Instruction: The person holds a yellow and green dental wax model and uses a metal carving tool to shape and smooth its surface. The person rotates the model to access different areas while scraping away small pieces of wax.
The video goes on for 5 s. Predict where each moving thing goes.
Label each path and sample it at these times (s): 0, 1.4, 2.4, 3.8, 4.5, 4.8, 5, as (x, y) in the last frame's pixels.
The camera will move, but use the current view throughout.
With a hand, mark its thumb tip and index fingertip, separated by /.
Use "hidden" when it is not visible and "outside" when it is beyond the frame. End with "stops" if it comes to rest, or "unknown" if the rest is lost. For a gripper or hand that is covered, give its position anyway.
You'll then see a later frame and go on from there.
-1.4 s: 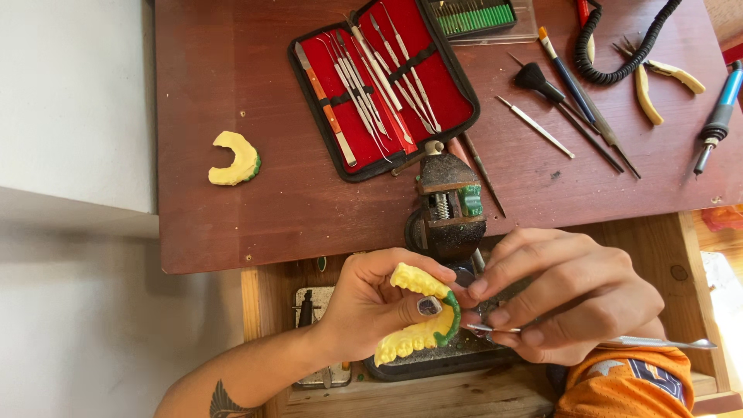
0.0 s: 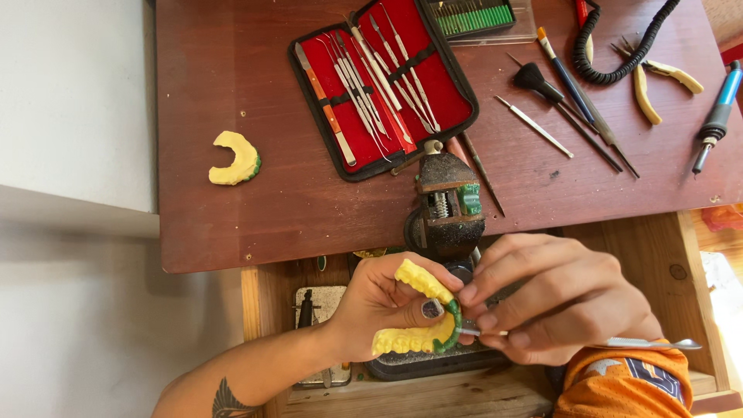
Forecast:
yellow and green dental wax model: (441, 323) (438, 341) (438, 343) (442, 338) (442, 336) (437, 334) (437, 333)
left hand: (439, 314)/(454, 285) (434, 335)/(457, 302) (432, 339)/(456, 306) (438, 334)/(429, 289) (437, 332)/(431, 294) (438, 327)/(432, 288) (435, 325)/(431, 287)
right hand: (484, 347)/(509, 351) (484, 366)/(517, 364) (481, 361)/(517, 358) (492, 343)/(507, 351) (492, 339)/(503, 340) (474, 333)/(501, 335) (475, 330)/(500, 331)

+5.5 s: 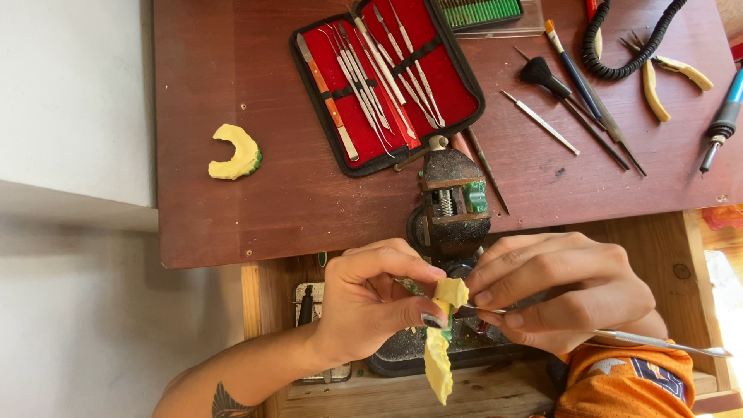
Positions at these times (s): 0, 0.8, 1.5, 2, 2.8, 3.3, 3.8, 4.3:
yellow and green dental wax model: (443, 327) (446, 332) (447, 339) (450, 339) (445, 341) (446, 345) (436, 329) (427, 292)
metal carving tool: (597, 332) (598, 337) (603, 345) (597, 354) (600, 369) (593, 363) (596, 350) (594, 339)
left hand: (441, 314)/(438, 276) (441, 325)/(436, 287) (437, 332)/(431, 289) (438, 333)/(430, 291) (423, 341)/(423, 327) (426, 349)/(420, 342) (419, 323)/(413, 298) (424, 290)/(427, 249)
right hand: (499, 331)/(509, 327) (490, 340)/(503, 341) (493, 347)/(520, 348) (505, 359)/(496, 351) (499, 351)/(517, 353) (488, 354)/(507, 350) (495, 344)/(519, 346) (494, 334)/(528, 332)

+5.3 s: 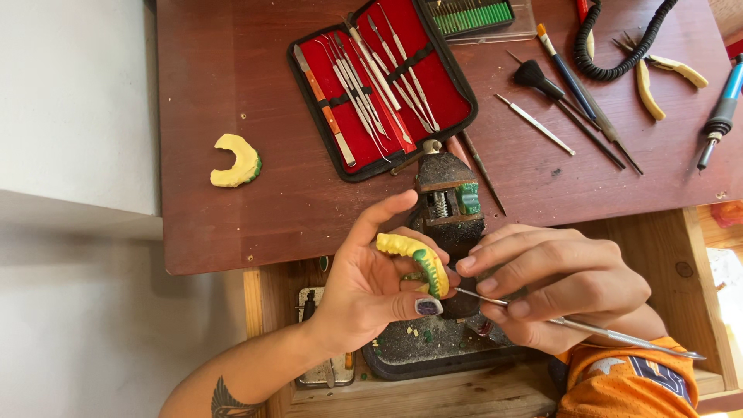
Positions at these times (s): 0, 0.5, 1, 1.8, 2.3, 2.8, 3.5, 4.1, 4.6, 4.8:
yellow and green dental wax model: (423, 260) (424, 298) (422, 310) (426, 314) (426, 316) (426, 317) stops
metal carving tool: (575, 325) (575, 335) (571, 335) (572, 335) (573, 333) (571, 333) (574, 343) stops
left hand: (425, 302)/(412, 198) (430, 320)/(410, 296) (427, 322)/(406, 319) (420, 324)/(410, 330) (420, 320)/(412, 333) (426, 328)/(407, 332) (432, 332)/(406, 331) (432, 331)/(412, 336) (430, 327)/(414, 337) (430, 333)/(412, 336)
right hand: (490, 320)/(516, 313) (475, 338)/(504, 330) (469, 339)/(496, 339) (468, 337)/(498, 342) (470, 339)/(498, 342) (467, 340)/(498, 341) (472, 353)/(504, 354) (472, 350)/(502, 352) (470, 345)/(503, 345) (476, 351)/(508, 350)

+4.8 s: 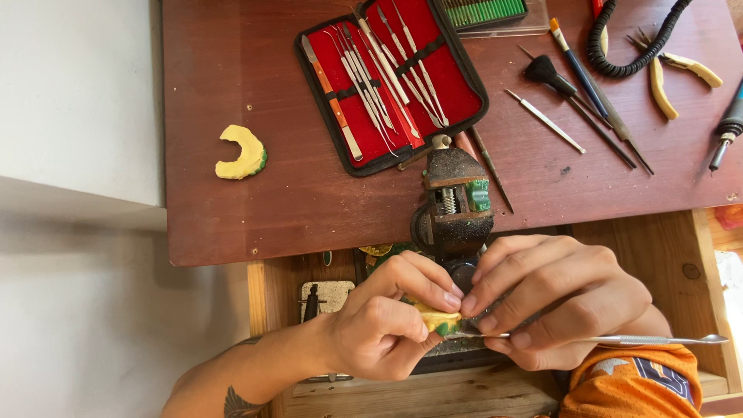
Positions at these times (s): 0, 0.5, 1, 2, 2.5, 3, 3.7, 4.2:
yellow and green dental wax model: (438, 319) (439, 319) (440, 318) (442, 316) (444, 322) (443, 323) (446, 327) (448, 330)
left hand: (439, 331)/(421, 333) (441, 334)/(421, 335) (441, 330)/(426, 330) (430, 330)/(431, 318) (427, 333)/(424, 325) (429, 331)/(422, 323) (432, 334)/(426, 327) (431, 337)/(428, 332)

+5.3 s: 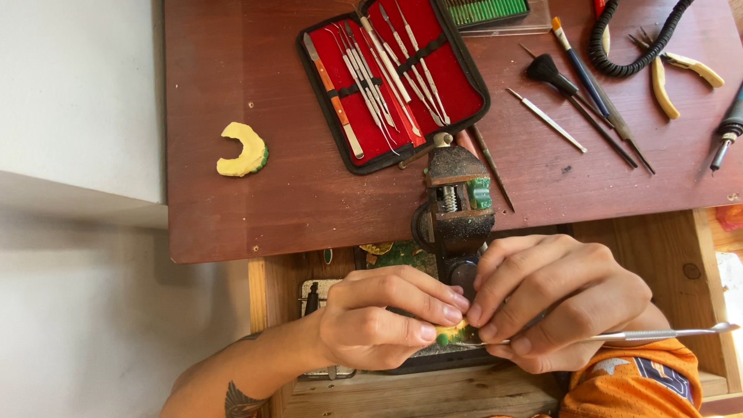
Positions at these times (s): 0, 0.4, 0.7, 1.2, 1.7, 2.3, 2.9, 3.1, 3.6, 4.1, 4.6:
metal carving tool: (597, 338) (596, 335) (597, 338) (594, 328) (597, 327) (599, 326) (600, 324) (599, 324) (599, 323) (595, 322) (594, 326)
right hand: (505, 361)/(518, 355) (491, 353)/(519, 352) (506, 359)/(520, 356) (496, 350)/(531, 337) (485, 346)/(524, 336) (486, 346)/(524, 335) (487, 342)/(525, 331) (487, 343)/(524, 332) (484, 343)/(525, 331) (484, 340)/(526, 329) (488, 347)/(526, 336)

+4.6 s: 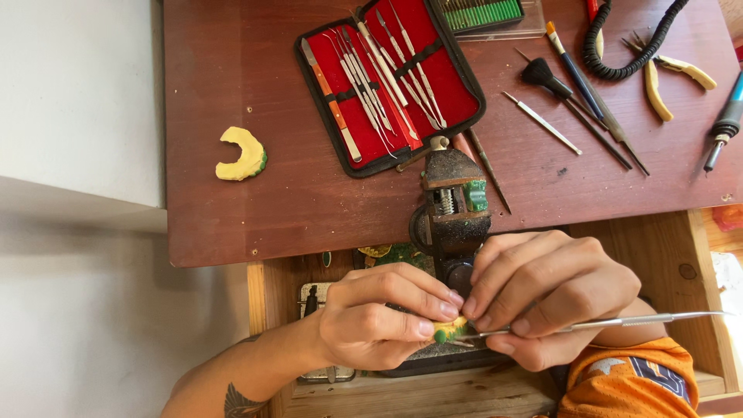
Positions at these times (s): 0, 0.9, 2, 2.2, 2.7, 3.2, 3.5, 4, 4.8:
yellow and green dental wax model: (448, 327) (418, 263) (411, 238) (406, 241) (422, 271) (435, 264) (444, 261) (451, 282) (443, 289)
metal carving tool: (590, 325) (603, 306) (526, 294) (525, 285) (553, 275) (628, 238) (616, 249) (598, 291) (594, 319)
left hand: (433, 336)/(430, 332) (419, 267)/(405, 237) (435, 257)/(430, 262) (410, 251)/(431, 266) (434, 286)/(414, 231) (433, 286)/(438, 255) (454, 280)/(458, 251) (456, 295)/(465, 268) (453, 300)/(459, 275)
right hand: (485, 347)/(523, 336) (517, 318)/(548, 305) (426, 290)/(499, 251) (432, 280)/(500, 248) (457, 261)/(527, 258) (586, 234)/(580, 232) (521, 238)/(535, 218) (495, 287)/(518, 286) (477, 298)/(507, 303)

